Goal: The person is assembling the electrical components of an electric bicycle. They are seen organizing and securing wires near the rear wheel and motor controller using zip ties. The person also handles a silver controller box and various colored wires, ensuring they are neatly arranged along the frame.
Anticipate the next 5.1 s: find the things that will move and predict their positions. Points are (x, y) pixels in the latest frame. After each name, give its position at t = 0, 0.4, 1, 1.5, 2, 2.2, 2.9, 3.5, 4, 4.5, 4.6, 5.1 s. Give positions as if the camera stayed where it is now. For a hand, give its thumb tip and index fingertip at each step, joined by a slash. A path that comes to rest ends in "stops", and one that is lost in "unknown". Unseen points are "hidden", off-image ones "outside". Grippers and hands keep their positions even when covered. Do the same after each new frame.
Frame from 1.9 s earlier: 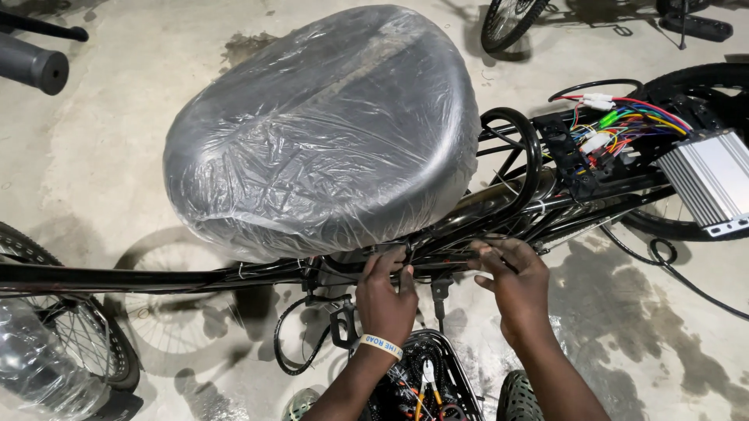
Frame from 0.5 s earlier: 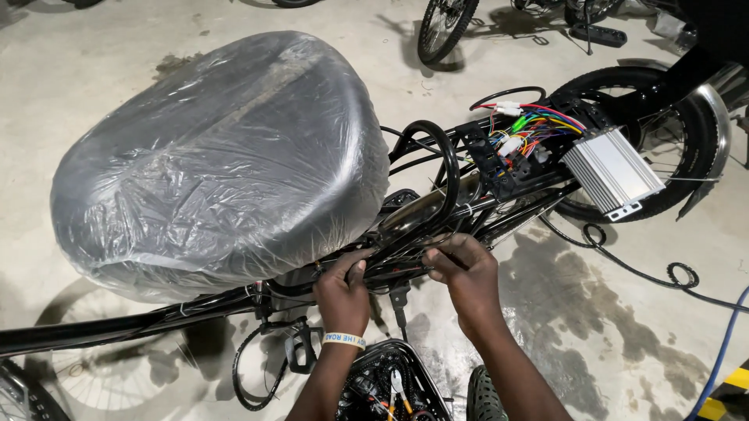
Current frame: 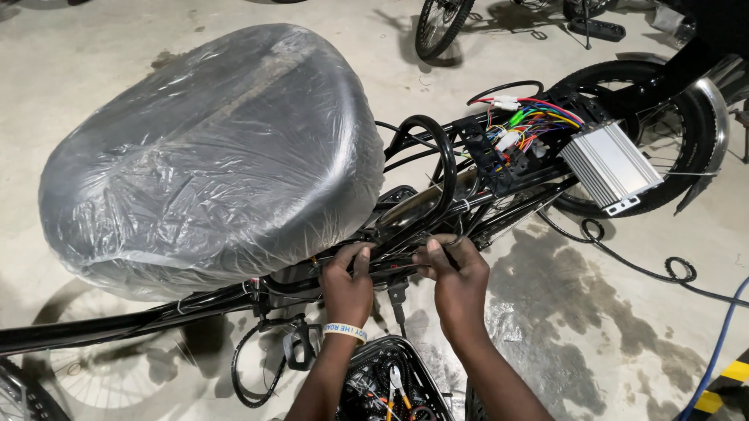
thin black cable with red connector: (398, 253) (400, 253) (391, 254) (396, 251) (398, 248) (403, 248) (411, 242) (419, 238) (435, 228) (445, 221) stops
left hand: (362, 251)/(373, 243) (364, 252)/(375, 244) (349, 254)/(360, 249) (358, 261)/(367, 249) (358, 259)/(364, 247) (367, 260)/(372, 247) (371, 256)/(382, 239) (378, 246)/(388, 231) (430, 203)/(445, 197) (475, 194)/(472, 195) stops
right hand: (430, 241)/(426, 239) (442, 243)/(439, 242) (423, 242)/(425, 243) (437, 240)/(440, 241) (442, 228)/(444, 233) (446, 227)/(447, 230) (443, 226)/(447, 221) (443, 227)/(443, 227) (447, 224)/(446, 224) (445, 227)/(448, 223) (444, 228)/(448, 224) (443, 225)/(445, 229)

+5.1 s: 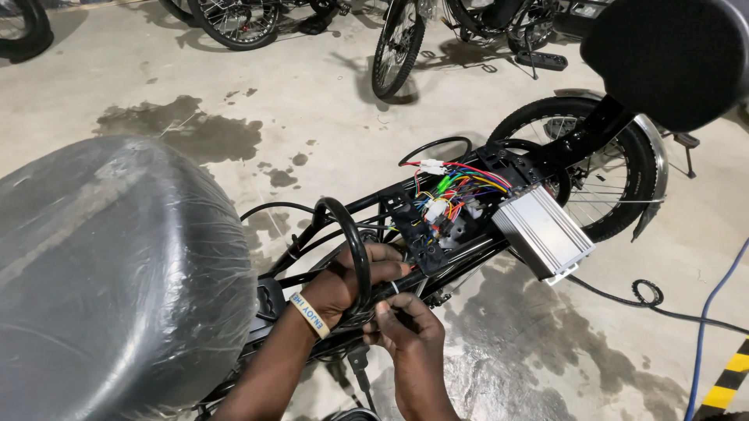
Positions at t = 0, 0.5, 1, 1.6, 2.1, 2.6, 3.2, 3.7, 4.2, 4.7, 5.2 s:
thin black cable with red connector: (380, 299) (381, 298) (383, 297) (384, 297) (386, 294) (416, 279) (418, 278) (425, 276) (432, 274) (435, 271) (422, 260)
left hand: (404, 270)/(402, 271) (403, 265)/(400, 259) (398, 260)/(405, 265) (410, 267)/(393, 268) (413, 267)/(409, 269) (409, 263)/(417, 261) (405, 263)/(414, 258) (411, 267)/(413, 259) (399, 265)/(404, 249) (409, 259)/(417, 249) (410, 259)/(415, 242)
right hand: (378, 307)/(380, 311) (375, 307)/(381, 313) (375, 309)/(382, 314) (374, 310)/(380, 313) (378, 312)/(382, 307) (432, 279)/(435, 277) (433, 271)/(421, 279) (446, 266)/(438, 278) (458, 266)/(457, 268) (470, 263)/(479, 267) (442, 250)/(429, 236)

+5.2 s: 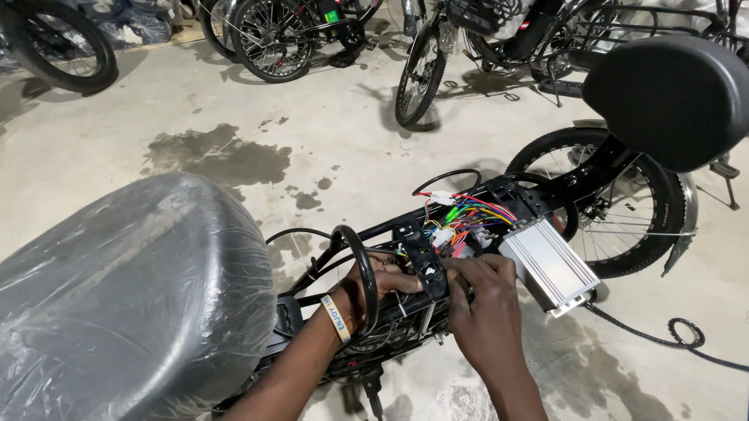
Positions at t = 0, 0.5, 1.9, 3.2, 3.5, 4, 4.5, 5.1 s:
thin black cable with red connector: (435, 289) (430, 285) (423, 287) (407, 306) (407, 316) (408, 316) (408, 319) (395, 336)
left hand: (424, 287)/(429, 270) (423, 288)/(434, 267) (415, 297)/(417, 289) (367, 309)/(387, 298) (388, 332)/(384, 302) (391, 333)/(373, 317) (392, 328)/(377, 316) (386, 337)/(387, 326)
right hand: (454, 280)/(442, 266) (440, 271)/(437, 264) (431, 268)/(440, 278) (434, 268)/(440, 276) (436, 268)/(439, 274) (435, 267)/(441, 278) (433, 268)/(443, 269) (432, 315)/(432, 325)

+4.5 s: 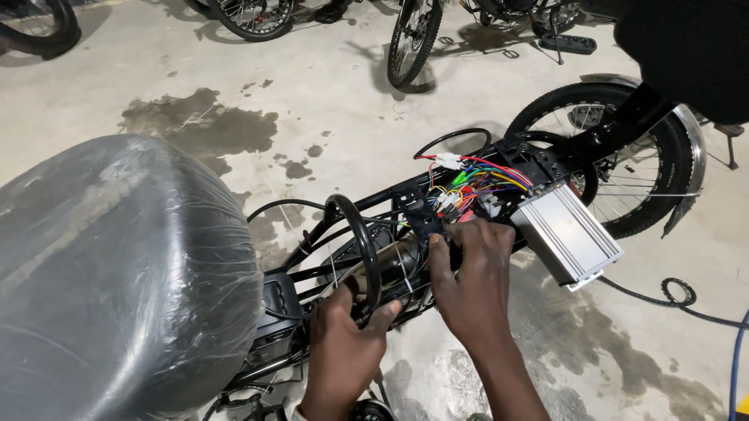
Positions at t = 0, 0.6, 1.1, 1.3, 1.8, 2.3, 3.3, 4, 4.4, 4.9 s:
thin black cable with red connector: (410, 295) (395, 314) (378, 317) (380, 318) (382, 314) (385, 318) (422, 287) (438, 264) (484, 228) (538, 220)
left hand: (392, 305)/(375, 292) (387, 316)/(386, 303) (355, 307)/(381, 291) (362, 298)/(386, 298) (358, 300)/(362, 310) (383, 320)/(372, 302) (399, 303)/(397, 289) (399, 303)/(393, 295) (396, 303)/(391, 293) (392, 310)/(340, 292)
right hand: (436, 240)/(447, 240) (435, 290)/(436, 301) (394, 313)/(404, 307) (394, 311)/(403, 308) (395, 314)/(424, 316) (396, 309)/(416, 308) (447, 255)/(456, 219) (463, 235)/(457, 237) (490, 224)/(484, 217) (559, 218)/(559, 210)

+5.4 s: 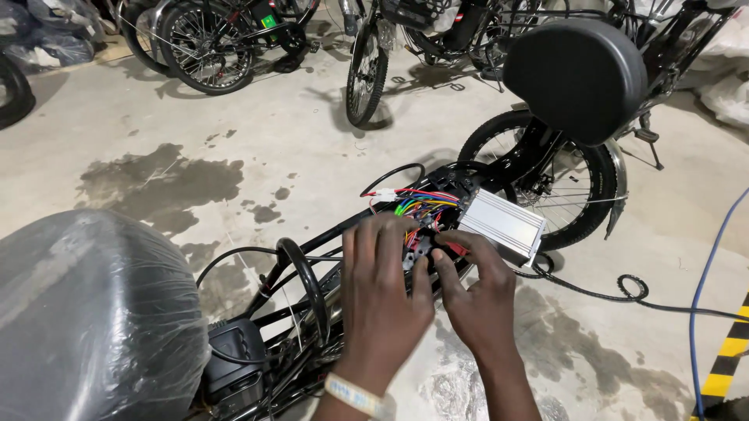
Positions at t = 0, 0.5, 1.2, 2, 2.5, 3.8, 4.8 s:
thin black cable with red connector: (445, 243) (444, 238) (451, 246) (436, 254) (417, 254) (401, 253) (400, 249)
bundle of colored wires: (418, 207) (412, 208) (411, 206) (410, 212) (412, 213) (405, 217) (405, 217)
left hand: (417, 259)/(412, 234) (398, 240)/(401, 206) (419, 252)/(416, 227) (415, 237)/(424, 233) (402, 243)/(424, 233) (367, 301)/(359, 258) (370, 299)/(349, 250)
right hand: (439, 251)/(439, 237) (452, 250)/(453, 238) (479, 271)/(456, 243) (427, 255)/(427, 247) (424, 247)/(428, 245) (413, 265)/(395, 252) (399, 241)/(408, 251)

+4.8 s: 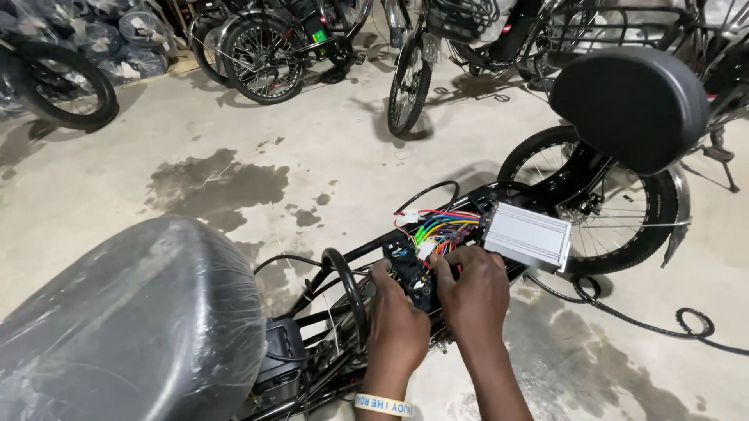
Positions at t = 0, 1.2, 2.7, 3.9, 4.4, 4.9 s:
silver controller box: (528, 237) (528, 237) (479, 195) (539, 229) stops
thin black cable with red connector: (435, 264) (440, 273) (459, 265) (438, 275) (438, 273) (477, 230)
bundle of colored wires: (441, 232) (441, 232) (435, 245) (453, 218) stops
left hand: (404, 310)/(386, 261) (403, 310)/(394, 265) (487, 215)/(440, 185) (410, 309)/(399, 275) (415, 295)/(400, 272) outside
right hand: (435, 257)/(443, 267) (446, 281)/(442, 278) (459, 276)/(452, 269) (447, 282)/(438, 269) (447, 277)/(439, 264) (588, 245)/(585, 233)

